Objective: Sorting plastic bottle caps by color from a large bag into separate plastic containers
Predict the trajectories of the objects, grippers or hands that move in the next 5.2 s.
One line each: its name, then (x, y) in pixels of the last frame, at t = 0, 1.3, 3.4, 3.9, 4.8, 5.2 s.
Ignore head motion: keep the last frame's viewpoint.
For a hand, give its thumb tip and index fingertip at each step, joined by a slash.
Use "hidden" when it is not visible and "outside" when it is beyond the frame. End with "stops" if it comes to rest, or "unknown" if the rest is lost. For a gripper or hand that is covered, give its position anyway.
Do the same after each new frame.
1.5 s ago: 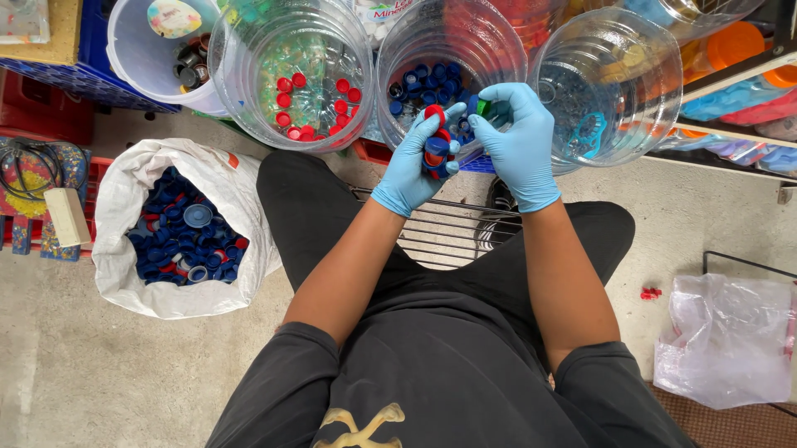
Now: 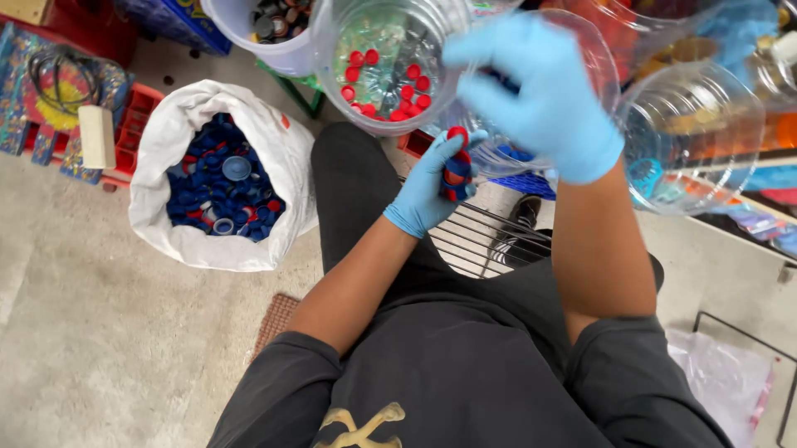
handful of mixed bottle caps: (456, 169) (492, 171) (486, 169) (500, 175) (457, 188) (459, 177)
red bottle cap: (457, 136) (495, 137) (492, 141) (517, 150) hidden hidden
left hand: (468, 133)/(461, 140) (507, 130)/(508, 142) (500, 142)/(489, 150) (521, 149)/(513, 153) (472, 152)/(467, 159) (461, 128)/(460, 133)
right hand: (451, 83)/(441, 54) (659, 162)/(713, 144) unknown

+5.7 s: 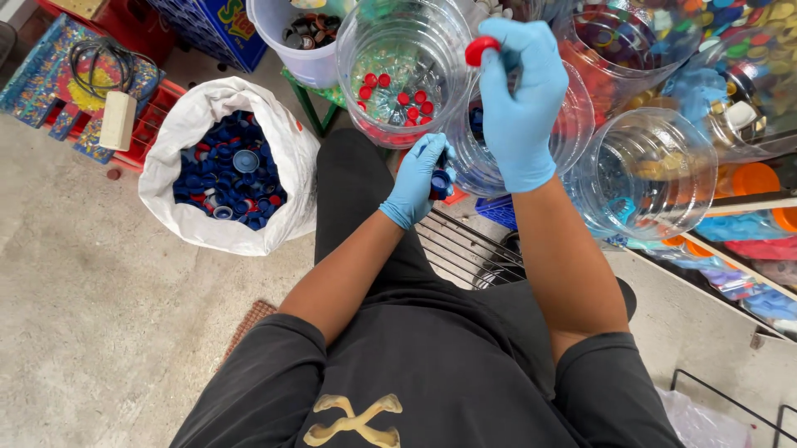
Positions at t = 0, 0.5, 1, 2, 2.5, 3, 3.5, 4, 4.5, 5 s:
handful of mixed bottle caps: (440, 182) (434, 165) (447, 167) (455, 175) (447, 179) (445, 181) (440, 175) (444, 176) (453, 180) (444, 181)
dark blue bottle cap: hidden hidden hidden hidden (461, 185) (459, 191) (596, 155) hidden hidden hidden
red bottle cap: hidden hidden hidden hidden hidden hidden (442, 188) (447, 193) (454, 195) (514, 169)
left hand: (444, 135)/(447, 150) (436, 120)/(442, 143) (441, 125)/(443, 143) (454, 122)/(462, 142) (434, 141)/(448, 157) (434, 145)/(446, 159) (429, 138)/(441, 152) (438, 141)/(451, 156) (447, 148)/(461, 164) (440, 147)/(450, 167)
right hand: (491, 47)/(478, 38) (460, 92)/(447, 69) (444, 177)/(440, 129) (468, 200)/(469, 167) (462, 199)/(462, 175) (459, 203)/(459, 179) (559, 158)/(625, 136) (460, 210)/(448, 181) (457, 202)/(453, 185) (494, 164)/(512, 141)

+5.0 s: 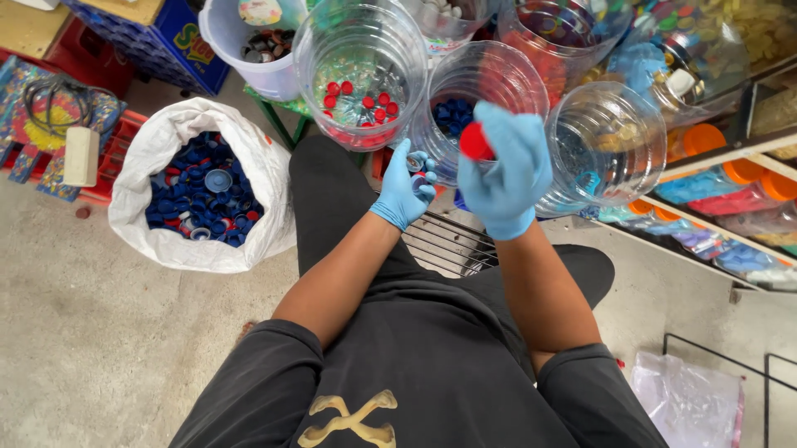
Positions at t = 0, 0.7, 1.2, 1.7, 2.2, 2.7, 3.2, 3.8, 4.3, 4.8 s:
handful of mixed bottle caps: (417, 172) (445, 186) (447, 187) (462, 188) (466, 197) (452, 195) (451, 191) (440, 194) (432, 182) hidden
black bottle cap: hidden (447, 174) (607, 142) hidden hidden hidden hidden hidden hidden hidden
dark blue bottle cap: hidden hidden hidden hidden (469, 185) (564, 117) hidden hidden hidden hidden
dark blue bottle cap: hidden hidden hidden hidden hidden (457, 190) (460, 183) (500, 151) hidden hidden
light blue bottle cap: hidden hidden hidden hidden hidden hidden hidden (437, 199) (428, 185) (531, 168)
red bottle cap: hidden hidden (446, 194) (460, 197) (464, 205) (446, 199) (446, 195) (443, 189) (436, 179) (444, 195)
left hand: (409, 139)/(421, 156) (437, 146)/(452, 169) (448, 149)/(456, 179) (462, 145)/(472, 186) (465, 148)/(480, 190) (459, 163)/(469, 183) (458, 187)/(472, 171) (462, 163)/(480, 162) (440, 150)/(458, 157) (444, 150)/(468, 164)
right hand: (456, 139)/(469, 113) (446, 185)/(436, 136) (597, 115)/(588, 96) (647, 183)/(651, 156) (474, 196)/(476, 170) (538, 120)/(557, 87) (464, 194)/(452, 164) (495, 167)/(497, 138) (485, 158)/(496, 119) (472, 178)/(468, 163)

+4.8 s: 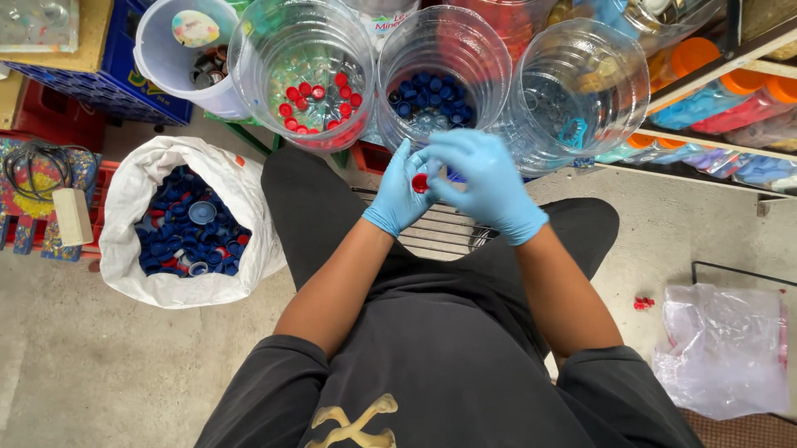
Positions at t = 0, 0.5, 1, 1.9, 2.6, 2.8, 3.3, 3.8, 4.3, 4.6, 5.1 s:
light blue bottle cap: (495, 141) (695, 67) hidden hidden hidden hidden hidden hidden hidden hidden hidden
red bottle cap: (420, 183) (429, 174) (425, 157) (402, 103) hidden hidden hidden hidden hidden hidden hidden
handful of mixed bottle caps: hidden hidden hidden hidden hidden hidden hidden hidden (203, 215) (194, 222) (184, 230)
left hand: (409, 136)/(437, 146) (426, 155)/(440, 146) (424, 150)/(434, 135) (417, 110)/(408, 86) (185, 181)/(175, 165) (219, 230)/(211, 220) (246, 226)/(222, 214) (232, 187)/(220, 196) (219, 208)/(208, 205) (192, 204)/(182, 203) (179, 207)/(173, 212)
right hand: (433, 168)/(424, 154) (684, 84)/(738, 46) (531, 121)/(543, 82) (452, 156)/(460, 111) (463, 175)/(450, 156) (422, 199)/(408, 184) (420, 226)/(411, 197) (423, 204)/(406, 199) stops

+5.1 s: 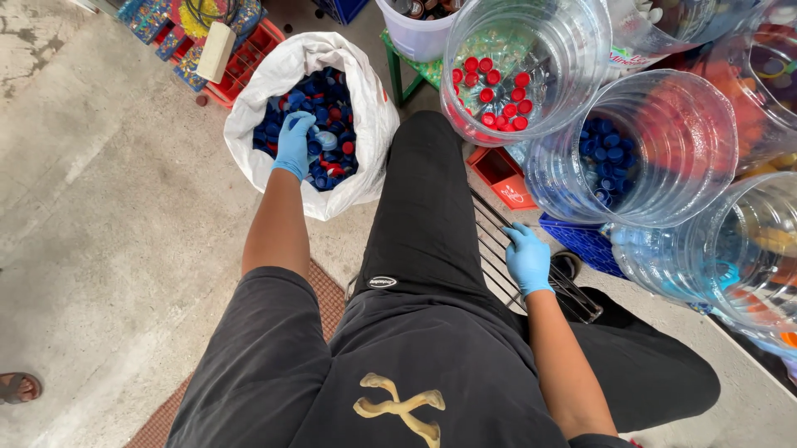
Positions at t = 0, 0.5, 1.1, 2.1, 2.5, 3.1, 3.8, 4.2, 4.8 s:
handful of mixed bottle caps: (308, 134) (303, 143) (295, 140) (302, 141) (472, 201) (542, 264) (543, 245) (542, 250) (541, 253)
dark blue bottle cap: hidden hidden hidden hidden hidden (550, 271) outside hidden hidden
left hand: (317, 113)/(309, 114) (307, 123)/(299, 125) (299, 117)/(287, 120) (311, 116)/(302, 120) (488, 214)/(482, 196) (539, 268)/(546, 253) (556, 262)/(555, 244) (551, 265)/(573, 234) (550, 270)/(570, 241)
right hand: (513, 241)/(503, 230) (512, 241)/(503, 230) (508, 241)/(501, 230) (506, 241)/(501, 229) (512, 237)/(519, 217) (542, 274)/(548, 271) outside (570, 261)/(584, 245) (566, 259)/(578, 250)

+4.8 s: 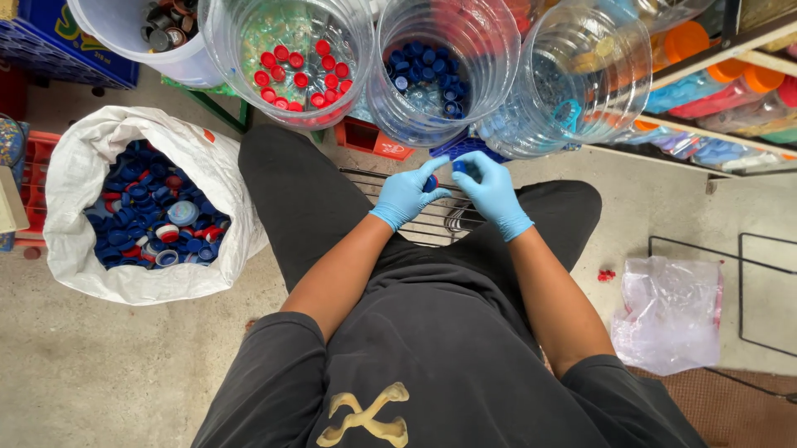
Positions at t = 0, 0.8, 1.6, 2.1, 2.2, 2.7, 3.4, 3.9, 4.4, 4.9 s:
dark blue bottle cap: hidden (425, 177) (432, 183) (645, 94) (613, 53) hidden hidden hidden hidden hidden
dark blue bottle cap: hidden hidden hidden hidden hidden hidden hidden (386, 46) (442, 36) (520, 22)
left hand: (446, 192)/(444, 158) (441, 187)/(431, 177) (432, 193)/(429, 183) (440, 194)/(435, 183) (440, 196)/(436, 186) (442, 192)/(438, 186) (335, 41)/(315, 28) (398, 64)/(400, 40) (484, 48)/outside (536, 17)/(563, 11)
right hand: (450, 175)/(454, 161) (481, 135)/(485, 107) (431, 186)/(436, 173) (614, 105)/(638, 64) (584, 70)/(627, 25) (602, 116)/(621, 65) (460, 159)/(456, 143) (443, 174)/(435, 165) (431, 180)/(423, 173) (430, 180)/(422, 174)

